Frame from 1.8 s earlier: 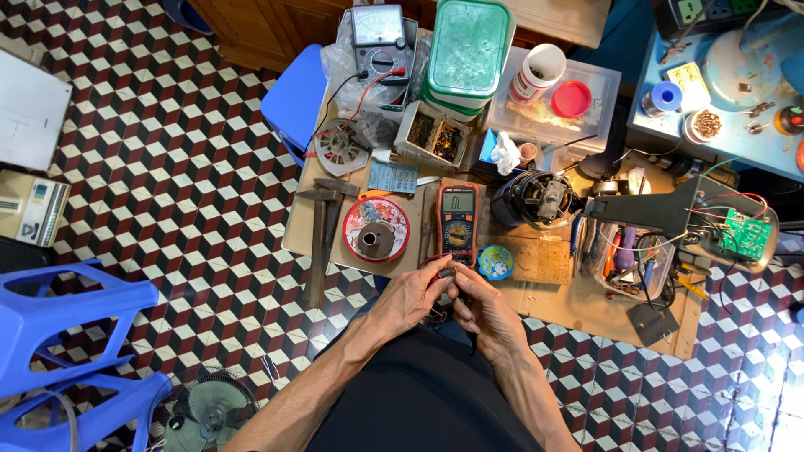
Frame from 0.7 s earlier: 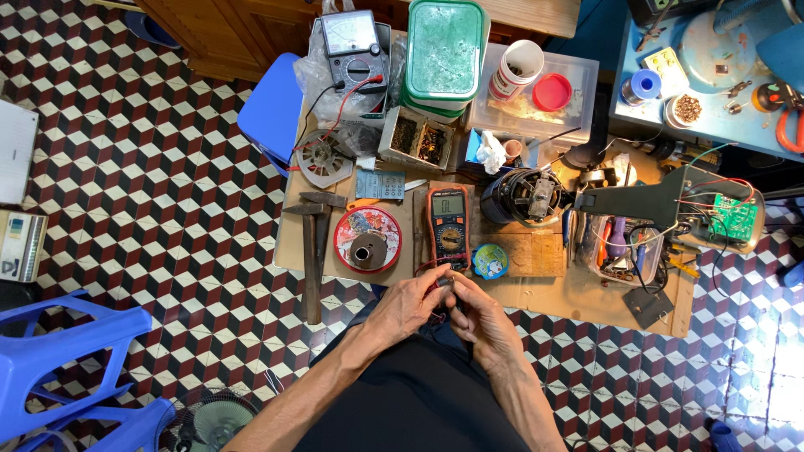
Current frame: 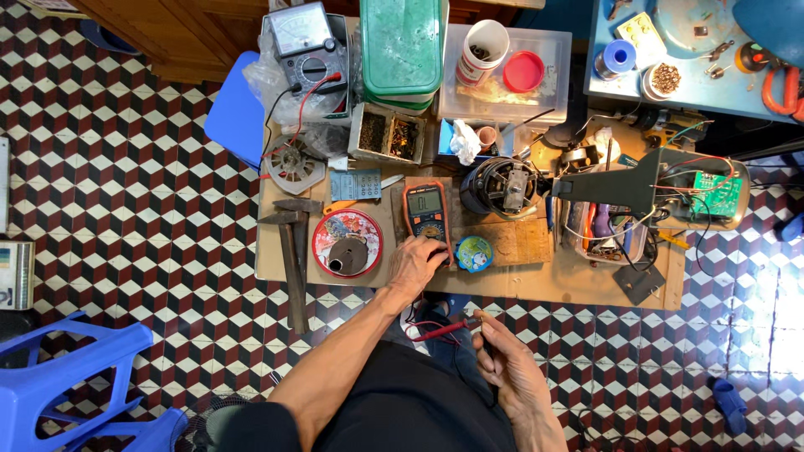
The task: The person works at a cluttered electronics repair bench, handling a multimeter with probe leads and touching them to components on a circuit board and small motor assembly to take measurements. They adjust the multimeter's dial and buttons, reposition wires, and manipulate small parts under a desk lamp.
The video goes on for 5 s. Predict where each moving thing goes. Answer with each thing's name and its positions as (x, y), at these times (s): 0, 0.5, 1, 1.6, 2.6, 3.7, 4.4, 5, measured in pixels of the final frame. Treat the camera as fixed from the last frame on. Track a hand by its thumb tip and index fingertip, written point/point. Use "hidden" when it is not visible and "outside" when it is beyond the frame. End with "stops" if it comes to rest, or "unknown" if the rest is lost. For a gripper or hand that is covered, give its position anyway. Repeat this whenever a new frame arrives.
red test probe with lead: (442, 330) (449, 329) (450, 329) (453, 330) (448, 328) (464, 332) (472, 330) (472, 328)
black test probe with lead: (484, 339) (494, 340) (497, 337) (500, 335) (492, 334) (503, 331) (512, 329) (512, 326)
left hand: (451, 252)/(448, 244) (449, 254)/(450, 247) (450, 249)/(447, 244) (451, 250)/(444, 238) (455, 242)/(398, 205) (455, 244)/(419, 194) (455, 243)/(411, 186) (448, 237)/(403, 200)
right hand: (487, 327)/(476, 312) (496, 323)/(484, 309) (497, 321)/(484, 308) (498, 318)/(485, 304) (495, 315)/(480, 302) (503, 312)/(487, 303) (512, 313)/(496, 302) (512, 310)/(495, 300)

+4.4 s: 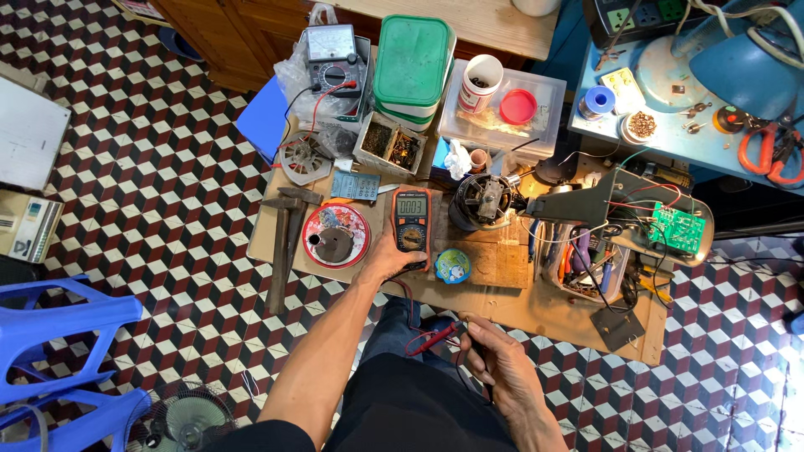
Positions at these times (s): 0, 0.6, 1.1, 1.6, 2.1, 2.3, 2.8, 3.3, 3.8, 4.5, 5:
red test probe with lead: (435, 339) (435, 337) (451, 329) (453, 329) (453, 329) (453, 328) (453, 333) stops
left hand: (434, 255)/(403, 197) (428, 248)/(394, 209) (452, 300)/(460, 303) (465, 311)/(462, 304) (465, 311)/(460, 305) (465, 310)/(458, 305) (466, 311)/(469, 307) (464, 307)/(468, 310) stops
right hand: (475, 326)/(464, 317) (475, 323)/(463, 314) (478, 316)/(464, 307) (482, 316)/(469, 305) (479, 315)/(466, 304) (479, 314)/(466, 304) (479, 314)/(468, 301) (476, 316)/(462, 306) stops

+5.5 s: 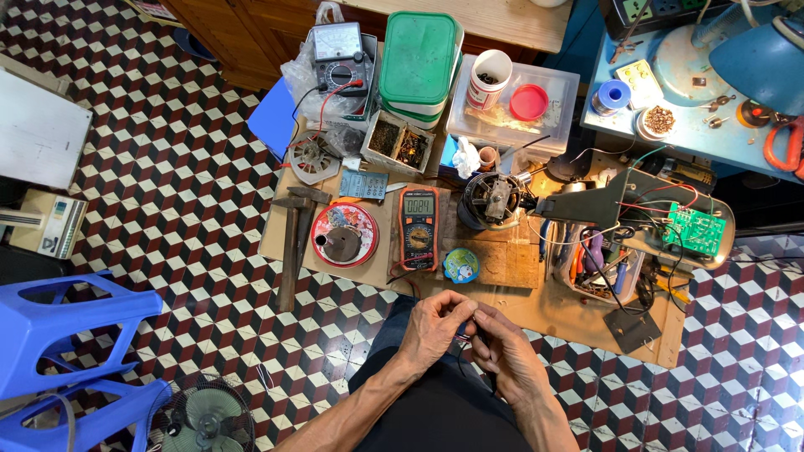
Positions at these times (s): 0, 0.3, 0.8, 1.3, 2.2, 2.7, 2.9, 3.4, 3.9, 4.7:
red test probe with lead: (459, 336) (456, 337) (427, 336) (407, 300) (430, 305) (446, 308) (498, 342) (447, 352) (398, 360) (422, 311)
black test probe with lead: (477, 339) (477, 337) (454, 325) (469, 393) (469, 393) (469, 393) (469, 393) (471, 334) (423, 328) (550, 308)
left hand: (474, 304)/(473, 310) (467, 303)/(467, 311) (421, 293)/(425, 295) (432, 245)/(396, 228) (434, 263)/(409, 253) (419, 275)/(409, 278) (484, 326)/(491, 323) (455, 320)/(462, 327) (375, 319)/(391, 314) (363, 293)/(379, 298)
right hand: (480, 314)/(468, 306) (478, 313)/(464, 308) (452, 300)/(444, 296) (420, 250)/(439, 254) (425, 257)/(446, 277) (488, 325)/(477, 330) (514, 356)/(504, 359) (482, 344)/(479, 343) (436, 370)/(413, 339) (537, 292)/(561, 272)

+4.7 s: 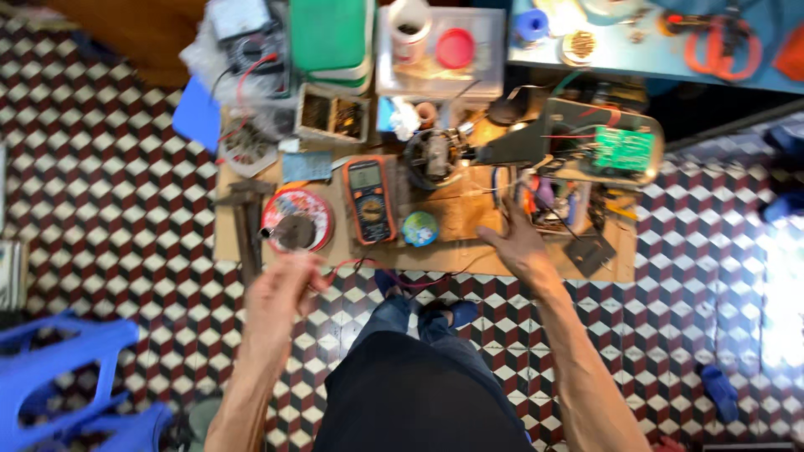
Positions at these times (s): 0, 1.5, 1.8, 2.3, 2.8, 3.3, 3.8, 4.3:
red test probe with lead: (371, 270) (607, 145) (508, 181) (511, 215) (556, 70) hidden hidden hidden
black test probe with lead: (492, 241) (464, 219) (464, 219) hidden hidden hidden hidden hidden
left hand: (307, 265)/(325, 267) (455, 52)/(470, 65) (545, 23)/(542, 24) (570, 60)/(564, 58) (568, 81)/(559, 71) (581, 93)/(576, 84) (569, 88)/(569, 84) (562, 88)/(557, 88)
right hand: (479, 229)/(499, 206) (557, 160)/(550, 158) (586, 186)/(576, 188) (650, 132)/(637, 128) (587, 68)/(579, 83) (597, 73)/(587, 73) (589, 73)/(586, 79) (582, 78)/(577, 81)

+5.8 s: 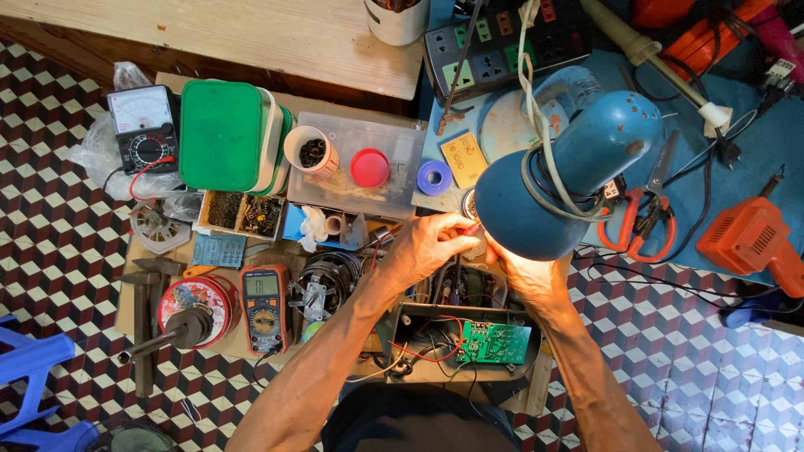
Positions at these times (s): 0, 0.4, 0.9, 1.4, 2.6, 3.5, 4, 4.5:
red test probe with lead: hidden hidden (463, 235) hidden (440, 242) (435, 250) (434, 258) (456, 231)
left hand: (474, 242)/(474, 226) (468, 231)/(475, 227) (451, 222)/(461, 224) (451, 218)/(454, 222) (451, 215)/(453, 221) (450, 218)/(455, 222) (452, 227)/(454, 231) (460, 238)/(459, 232)
right hand: (489, 227)/(486, 235) (484, 229)/(482, 229) (482, 230)/(475, 218) (474, 222)/(468, 219) (472, 225)/(470, 221) (467, 222)/(461, 212) (468, 227)/(460, 220) (473, 231)/(470, 227)

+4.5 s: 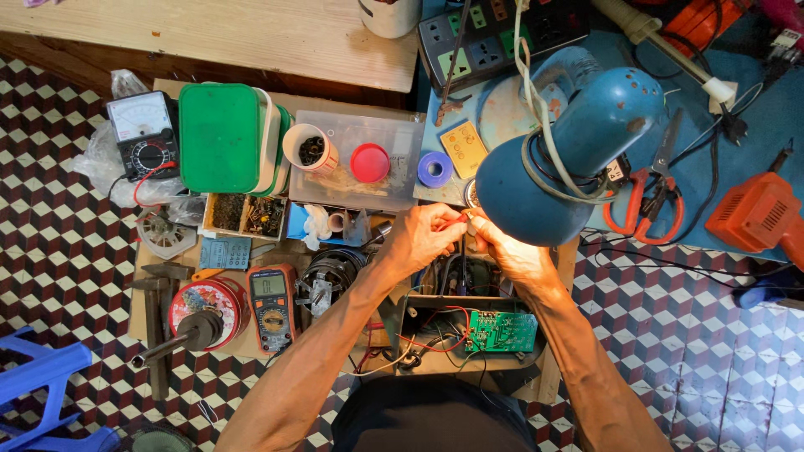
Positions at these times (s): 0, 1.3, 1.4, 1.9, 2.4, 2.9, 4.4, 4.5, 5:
red test probe with lead: (460, 220) (449, 237) (450, 237) (447, 233) (455, 238) (454, 235) (362, 416) (365, 412) (369, 398)
thin metal file: hidden hidden hidden hidden (479, 242) (513, 248) (550, 412) (549, 430) (531, 437)
left hand: (464, 226)/(463, 221) (464, 236)/(469, 244) (464, 240)/(469, 247) (467, 241)/(473, 239) (462, 247)/(470, 238) (459, 240)/(461, 233) (430, 442)/(435, 420) (452, 443)/(460, 418) (464, 423)/(474, 401)
right hand: (477, 219)/(473, 215) (483, 236)/(472, 224) (484, 237)/(473, 225) (488, 238)/(475, 226) (490, 244)/(475, 228) (518, 248)/(505, 250) (552, 419)/(553, 393) (541, 432)/(541, 410) (506, 437)/(514, 420)

